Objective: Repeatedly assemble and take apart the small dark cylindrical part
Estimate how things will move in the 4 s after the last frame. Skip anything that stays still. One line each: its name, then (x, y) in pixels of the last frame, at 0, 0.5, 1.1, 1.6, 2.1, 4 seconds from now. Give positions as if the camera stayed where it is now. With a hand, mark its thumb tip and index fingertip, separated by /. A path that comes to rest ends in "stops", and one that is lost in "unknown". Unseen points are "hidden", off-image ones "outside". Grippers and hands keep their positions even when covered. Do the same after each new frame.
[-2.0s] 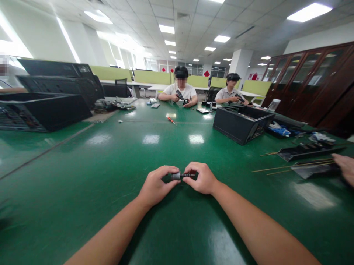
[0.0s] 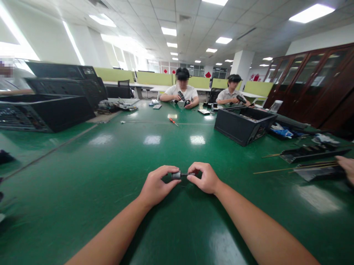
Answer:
dark cylindrical part with shaft: (176, 175) (175, 174) (175, 173) (174, 174) (173, 173) outside
left hand: (178, 180)/(178, 172) (178, 179)/(177, 171) (177, 178)/(177, 170) (176, 178)/(176, 170) (176, 177)/(175, 170) (135, 202)/(130, 182)
right hand: (189, 177)/(190, 177) (189, 177)/(190, 177) (190, 176)/(191, 176) (190, 175)/(192, 175) (191, 174)/(192, 175) (186, 173)/(183, 172)

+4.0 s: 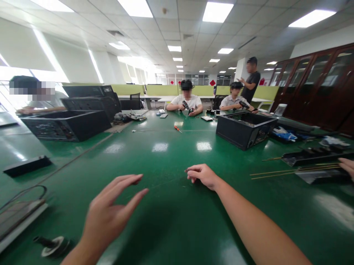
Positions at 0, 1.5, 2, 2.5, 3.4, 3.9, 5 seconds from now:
dark cylindrical part with shaft: (54, 247) hidden hidden (119, 186) (175, 178) stops
small dark coil spring: (187, 171) hidden hidden hidden (185, 179) stops
right hand: (186, 174)/(185, 173) (191, 169)/(189, 167) (191, 171)/(188, 168) (190, 173)/(187, 168) (184, 188)/(182, 176) (184, 184)/(183, 180) (185, 183)/(184, 183)

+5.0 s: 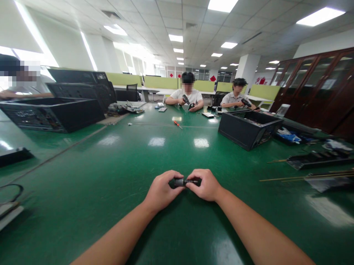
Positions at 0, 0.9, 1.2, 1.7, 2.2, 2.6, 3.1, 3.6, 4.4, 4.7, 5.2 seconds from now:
small dark coil spring: (189, 181) (189, 180) (189, 181) (189, 180) (189, 180) (192, 179) (194, 178) (194, 177) stops
right hand: (187, 185)/(187, 185) (189, 184)/(189, 184) (189, 184)/(189, 184) (189, 184)/(190, 183) (190, 183)/(190, 183) (191, 183)/(191, 183) (191, 181)/(191, 182) (192, 181)/(192, 181) (193, 180)/(193, 180) stops

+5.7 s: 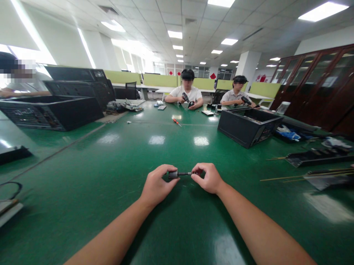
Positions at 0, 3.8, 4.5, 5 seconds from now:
small dark coil spring: (196, 173) hidden hidden (175, 170)
right hand: (192, 176)/(193, 177) (199, 163)/(192, 166) (197, 165)/(191, 167) (192, 177)/(187, 168)

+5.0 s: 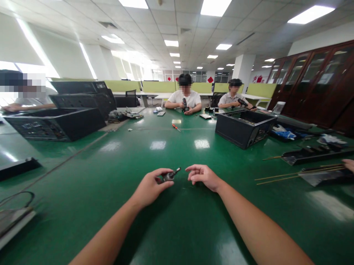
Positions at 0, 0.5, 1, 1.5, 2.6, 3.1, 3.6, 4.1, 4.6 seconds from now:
dark cylindrical part with shaft: (169, 177) (174, 178) (175, 179) (176, 181) (174, 179) (173, 178) (173, 177) stops
small dark coil spring: (174, 173) (184, 180) (186, 180) (187, 181) (185, 179) (187, 178) (188, 177) (189, 176) (192, 176)
left hand: (172, 181)/(171, 173) (177, 183)/(178, 177) (179, 184)/(179, 177) (180, 187)/(182, 179) (179, 183)/(179, 176) (178, 183)/(179, 176) (177, 182)/(178, 173) stops
right hand: (190, 179)/(186, 171) (183, 188)/(182, 177) (185, 185)/(183, 181) (184, 184)/(184, 185) (184, 184)/(190, 187) (185, 180)/(186, 186) (185, 180)/(186, 184) (186, 179)/(187, 184) (188, 178)/(189, 182)

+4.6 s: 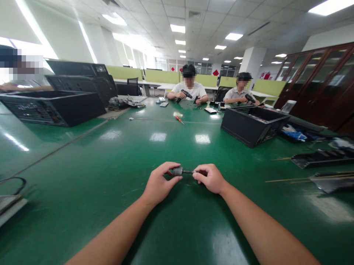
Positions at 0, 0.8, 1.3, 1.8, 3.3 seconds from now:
dark cylindrical part with shaft: (178, 171) (178, 171) (177, 171) (172, 165) outside
small dark coil spring: (197, 172) (199, 172) (200, 171) (206, 164) (197, 168)
left hand: (180, 176)/(180, 166) (180, 176)/(180, 166) (180, 176)/(180, 167) (177, 169)/(172, 161) (167, 189)/(159, 172)
right hand: (193, 175)/(193, 179) (195, 174)/(195, 178) (196, 174)/(196, 178) (204, 160)/(203, 171) (192, 172)/(191, 166)

